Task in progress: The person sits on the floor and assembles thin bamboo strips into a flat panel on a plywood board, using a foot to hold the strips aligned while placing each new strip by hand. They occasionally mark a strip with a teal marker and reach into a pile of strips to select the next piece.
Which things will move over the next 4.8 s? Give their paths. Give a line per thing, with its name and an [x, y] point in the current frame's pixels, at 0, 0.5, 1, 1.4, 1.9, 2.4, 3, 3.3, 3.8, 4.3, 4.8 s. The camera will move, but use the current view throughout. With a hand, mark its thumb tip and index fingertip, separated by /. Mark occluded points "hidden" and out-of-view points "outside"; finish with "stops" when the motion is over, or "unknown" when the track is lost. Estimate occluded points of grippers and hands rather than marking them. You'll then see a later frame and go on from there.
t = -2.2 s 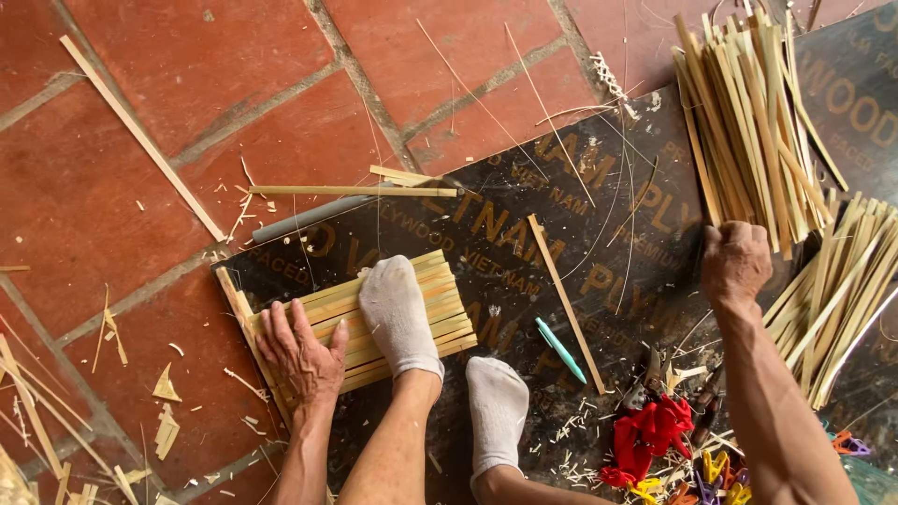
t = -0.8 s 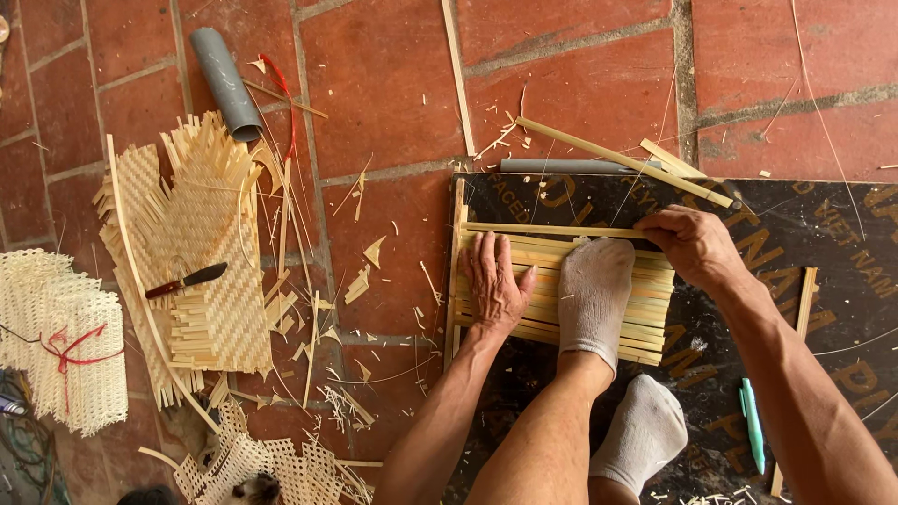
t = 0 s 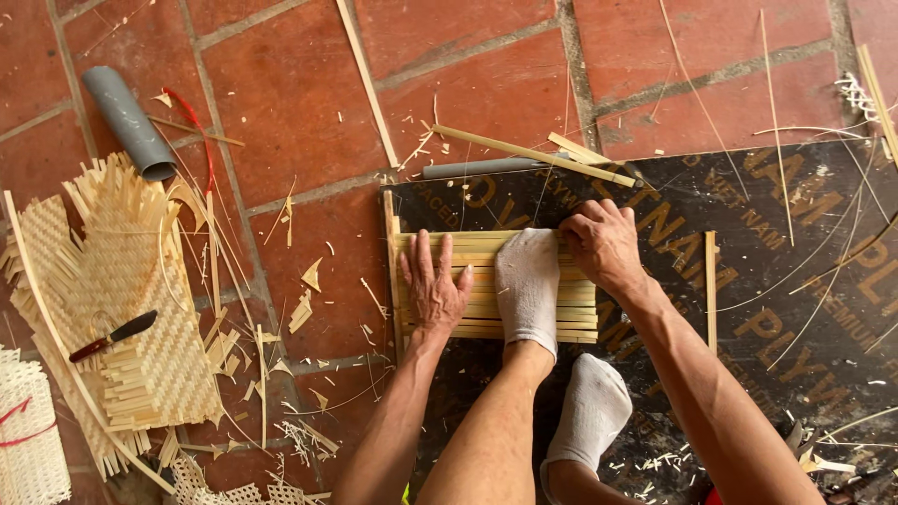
yellowish bamboo strip: [533, 154] [525, 153] [490, 210] [495, 218] [496, 230] [488, 232] stops
tan bamboo straightedge stick: [711, 323] [711, 323] [711, 323] [711, 323] [711, 323] [711, 323] [703, 341] [723, 332] [558, 285] [548, 290] [551, 291]
left hand: [469, 268]/[444, 235] [469, 262]/[448, 233] [494, 262]/[474, 230] [500, 261]/[482, 227] [489, 269]/[473, 233] [546, 262]/[548, 237] [542, 263]/[540, 245] [537, 257]/[538, 240] [528, 255]/[532, 226] [534, 275]/[534, 235] [533, 280]/[533, 235]
right hand: [568, 236]/[563, 228] [599, 182]/[605, 172] [578, 209]/[570, 204] [581, 210]/[573, 205] [587, 231]/[585, 225] [572, 234]/[569, 228] [693, 380]/[708, 381] [697, 376]/[705, 384] [551, 341]/[553, 336] [537, 336]/[539, 336] [539, 334]/[540, 337]

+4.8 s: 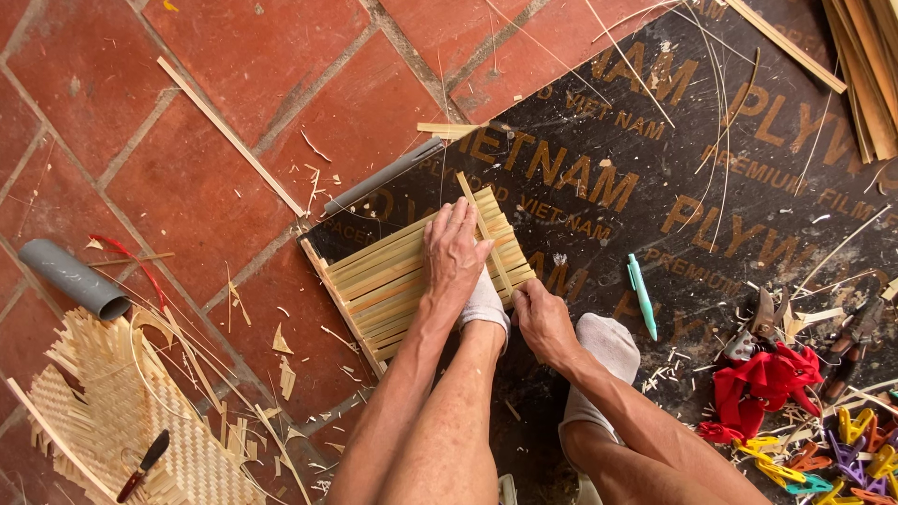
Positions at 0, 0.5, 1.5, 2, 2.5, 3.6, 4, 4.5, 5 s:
tan bamboo straightedge stick: [491, 248] [496, 249] [499, 249] [498, 250] [499, 248] [503, 238] stops
teal marker pen: [643, 296] [643, 296] [643, 296] [643, 296] [643, 296] [643, 296] [600, 225] [518, 206] [568, 305]
left hand: [490, 246]/[471, 205] [493, 250]/[473, 200] [498, 259]/[475, 201] [497, 261]/[473, 203] [502, 263]/[475, 201] [512, 257]/[485, 195] [514, 253]/[487, 190] [508, 246]/[489, 191] [518, 251]/[492, 191]
right hand: [515, 292]/[519, 295] [530, 331]/[544, 330] [536, 326]/[552, 329] [536, 329]/[551, 332] [537, 328]/[551, 330] [633, 270]/[664, 269] [595, 226]/[591, 217] [515, 212]/[517, 192] [561, 306]/[560, 288]

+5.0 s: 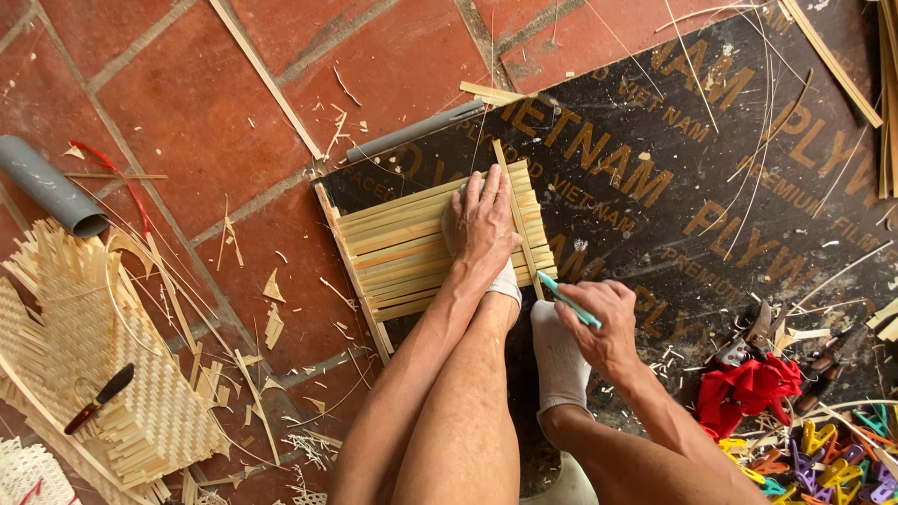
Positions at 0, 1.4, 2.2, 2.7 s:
tan bamboo straightedge stick: [519, 220] [520, 207] [686, 174] [686, 174]
teal marker pen: [568, 300] [535, 264] [708, 230] [708, 230]
left hand: [518, 240]/[504, 176] [489, 200]/[481, 175] [454, 327]/[427, 308] [456, 317]/[427, 297]
right hand: [556, 300]/[558, 282] [536, 267]/[555, 270] [589, 200]/[581, 182] [520, 183]/[502, 161]

